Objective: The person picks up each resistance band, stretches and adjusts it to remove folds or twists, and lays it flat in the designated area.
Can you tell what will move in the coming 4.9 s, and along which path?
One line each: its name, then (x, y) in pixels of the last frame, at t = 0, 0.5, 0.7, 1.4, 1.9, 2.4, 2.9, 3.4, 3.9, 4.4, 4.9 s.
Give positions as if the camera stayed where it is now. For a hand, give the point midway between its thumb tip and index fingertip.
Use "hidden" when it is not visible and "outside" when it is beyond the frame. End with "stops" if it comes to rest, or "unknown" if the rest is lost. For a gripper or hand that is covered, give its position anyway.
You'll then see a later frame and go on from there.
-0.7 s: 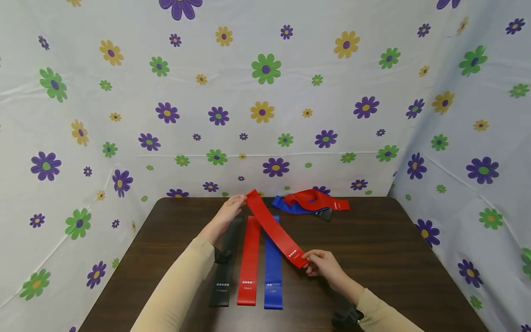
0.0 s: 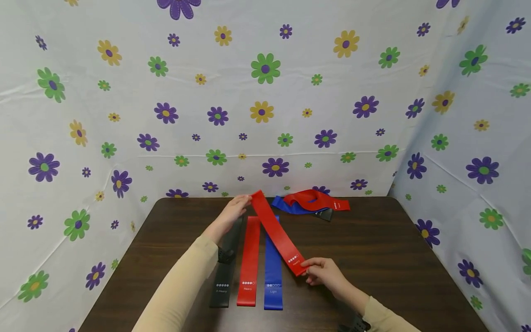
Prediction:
red resistance band: (276, 233) (279, 235) (279, 238) (278, 240) (278, 247) (279, 246) (280, 246) (282, 248) (284, 248) (286, 248) (288, 250)
left hand: (249, 199) (252, 200) (254, 200) (255, 199) (260, 205) (264, 205) (266, 207) (269, 204) (273, 202) (276, 201) (280, 202)
right hand: (304, 271) (305, 276) (305, 278) (306, 285) (304, 290) (304, 291) (306, 294) (305, 296) (302, 299) stops

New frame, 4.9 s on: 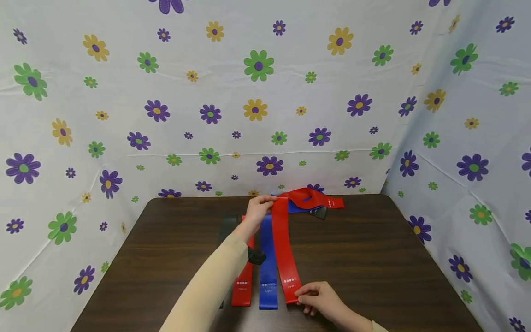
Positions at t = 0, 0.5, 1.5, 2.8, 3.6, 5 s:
red resistance band: (283, 249) (285, 249) (287, 252) (289, 254) (289, 255) (290, 259)
left hand: (274, 201) (277, 202) (281, 205) (286, 208) (286, 209) (287, 222)

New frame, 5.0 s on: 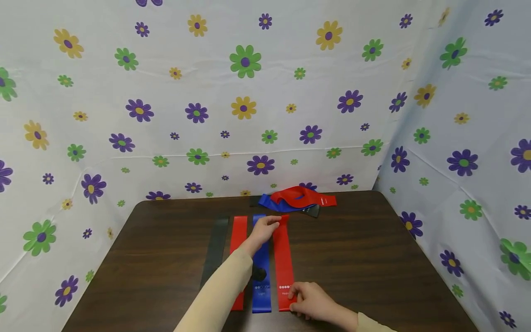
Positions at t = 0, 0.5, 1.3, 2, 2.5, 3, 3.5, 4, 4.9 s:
red resistance band: (301, 196) (301, 196) (301, 196) (301, 196) (301, 196) (301, 196) (301, 196) (303, 198) (300, 212)
left hand: (280, 223) (281, 224) (277, 218) (275, 216) (274, 215) (272, 211) (275, 212) stops
right hand: (290, 310) (290, 311) (289, 251) (282, 214) (279, 208) (281, 211) (281, 218) (282, 222) (322, 211)

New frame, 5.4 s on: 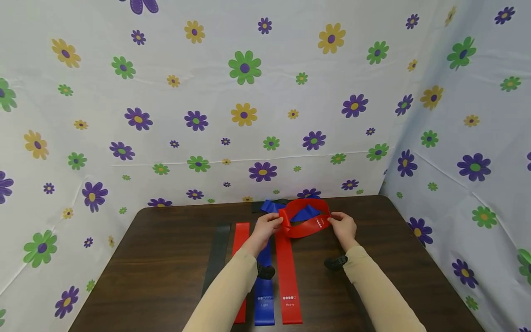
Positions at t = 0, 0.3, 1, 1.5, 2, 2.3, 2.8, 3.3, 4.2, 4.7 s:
red resistance band: (304, 219) (303, 218) (304, 219) (305, 222) (307, 224) (307, 226) (304, 231) (303, 233) (305, 246) (305, 257)
left hand: (283, 219) (282, 219) (277, 217) (270, 217) (260, 216) (259, 216) (257, 218) (256, 219) (259, 221) (263, 222)
right hand: (332, 217) (330, 218) (338, 213) (344, 218) (354, 222) (356, 227) (354, 236) (352, 238) (354, 263) (352, 280)

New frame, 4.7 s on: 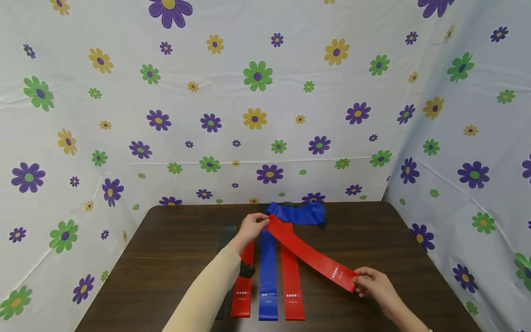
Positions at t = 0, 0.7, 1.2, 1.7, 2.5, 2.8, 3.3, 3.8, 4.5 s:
red resistance band: (309, 255) (308, 261) (309, 264) (308, 264) (309, 264) (309, 267) (312, 272) (314, 275) (316, 276)
left hand: (269, 221) (273, 221) (277, 222) (277, 223) (280, 219) (283, 222) (293, 227) (299, 232) (306, 236)
right hand: (354, 280) (349, 294) (349, 302) (349, 304) (347, 305) (345, 311) (344, 326) (341, 327) (339, 328)

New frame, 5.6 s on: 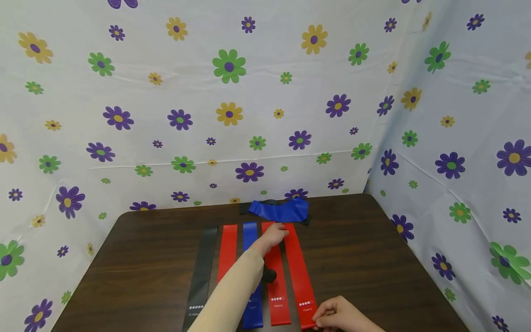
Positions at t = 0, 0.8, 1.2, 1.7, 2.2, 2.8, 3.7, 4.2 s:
left hand: (287, 231) (286, 227) (286, 227) (264, 220) (254, 222) (258, 221) (248, 196) (248, 190)
right hand: (317, 327) (311, 322) (312, 323) (308, 283) (300, 230) (300, 226) (303, 208) (310, 204)

